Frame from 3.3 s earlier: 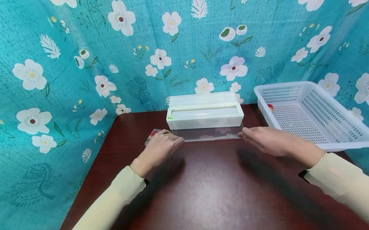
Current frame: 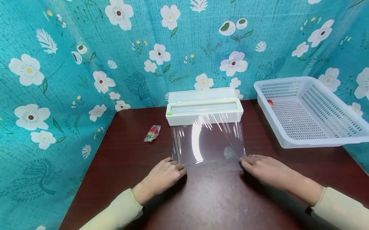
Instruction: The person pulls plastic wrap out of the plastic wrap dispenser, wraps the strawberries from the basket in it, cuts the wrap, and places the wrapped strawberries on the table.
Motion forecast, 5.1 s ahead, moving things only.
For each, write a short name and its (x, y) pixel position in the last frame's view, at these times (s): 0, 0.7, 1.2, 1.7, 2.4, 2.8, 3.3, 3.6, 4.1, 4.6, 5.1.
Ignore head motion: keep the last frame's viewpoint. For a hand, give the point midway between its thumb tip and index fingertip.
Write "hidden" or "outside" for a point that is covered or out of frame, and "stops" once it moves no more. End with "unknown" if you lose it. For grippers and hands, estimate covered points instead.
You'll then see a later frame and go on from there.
left hand: (184, 172) (187, 175) (189, 178) (187, 171) (187, 162) (186, 163) (186, 164) (186, 164) (186, 164) (185, 164) (185, 161)
right hand: (252, 167) (250, 170) (249, 175) (250, 175) (249, 172) (247, 172) (240, 166) (241, 164) (236, 157) stops

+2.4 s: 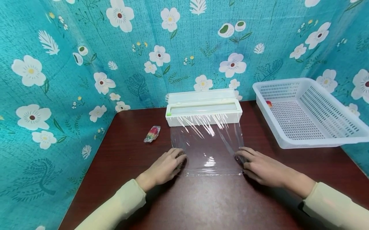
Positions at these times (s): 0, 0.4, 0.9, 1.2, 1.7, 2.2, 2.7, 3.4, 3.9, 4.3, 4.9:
right hand: (248, 172) (246, 172) (239, 166) (240, 164) (235, 157) (235, 158) (235, 156) (233, 151) (234, 151) (235, 151) (235, 154)

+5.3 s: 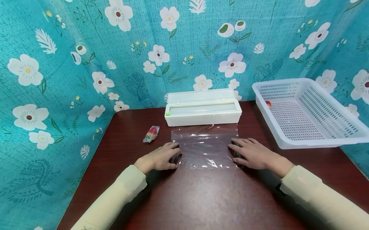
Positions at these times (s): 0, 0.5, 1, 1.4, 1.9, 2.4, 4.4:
red strawberry with green leaves: (268, 104) (268, 104) (268, 104) (268, 104) (268, 104) (268, 104) (277, 114)
left hand: (183, 160) (184, 159) (185, 157) (182, 134) (176, 118) stops
right hand: (235, 153) (234, 154) (235, 154) (232, 150) (238, 129) (259, 91) (273, 114)

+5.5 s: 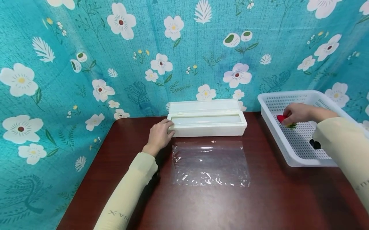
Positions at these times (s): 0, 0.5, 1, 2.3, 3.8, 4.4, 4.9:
red strawberry with green leaves: (285, 120) (287, 117) (282, 114) (232, 139) (210, 155) (208, 158) (209, 158)
left hand: (177, 128) (176, 126) (176, 126) (202, 146) (211, 156) (210, 160) (210, 160)
right hand: (287, 121) (289, 118) (284, 116) (234, 142) (216, 158) (213, 161) (213, 160)

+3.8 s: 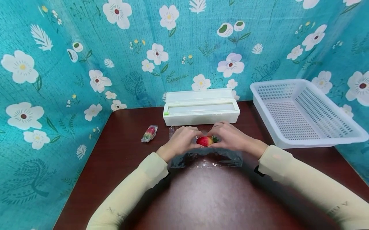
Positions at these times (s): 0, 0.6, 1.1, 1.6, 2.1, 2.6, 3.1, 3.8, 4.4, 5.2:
clear plastic wrap sheet: (205, 149) (205, 149) (205, 149) (205, 149) (205, 149) (205, 149) (204, 148) (205, 144) (205, 141) (204, 139)
left hand: (207, 142) (206, 147) (206, 146) (206, 146) (201, 145) (184, 161) (176, 166) (175, 163) (175, 156) (177, 144)
right hand: (211, 143) (208, 147) (208, 146) (208, 146) (213, 141) (236, 157) (243, 165) (243, 161) (242, 152) (238, 140)

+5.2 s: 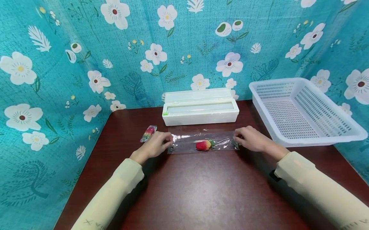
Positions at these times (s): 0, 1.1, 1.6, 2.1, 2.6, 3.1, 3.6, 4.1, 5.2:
left hand: (176, 143) (179, 147) (177, 146) (176, 146) (180, 141) (202, 147) (201, 149) (191, 147) (178, 150)
right hand: (237, 139) (238, 145) (239, 145) (239, 145) (235, 138) (216, 145) (217, 147) (223, 145) (235, 145)

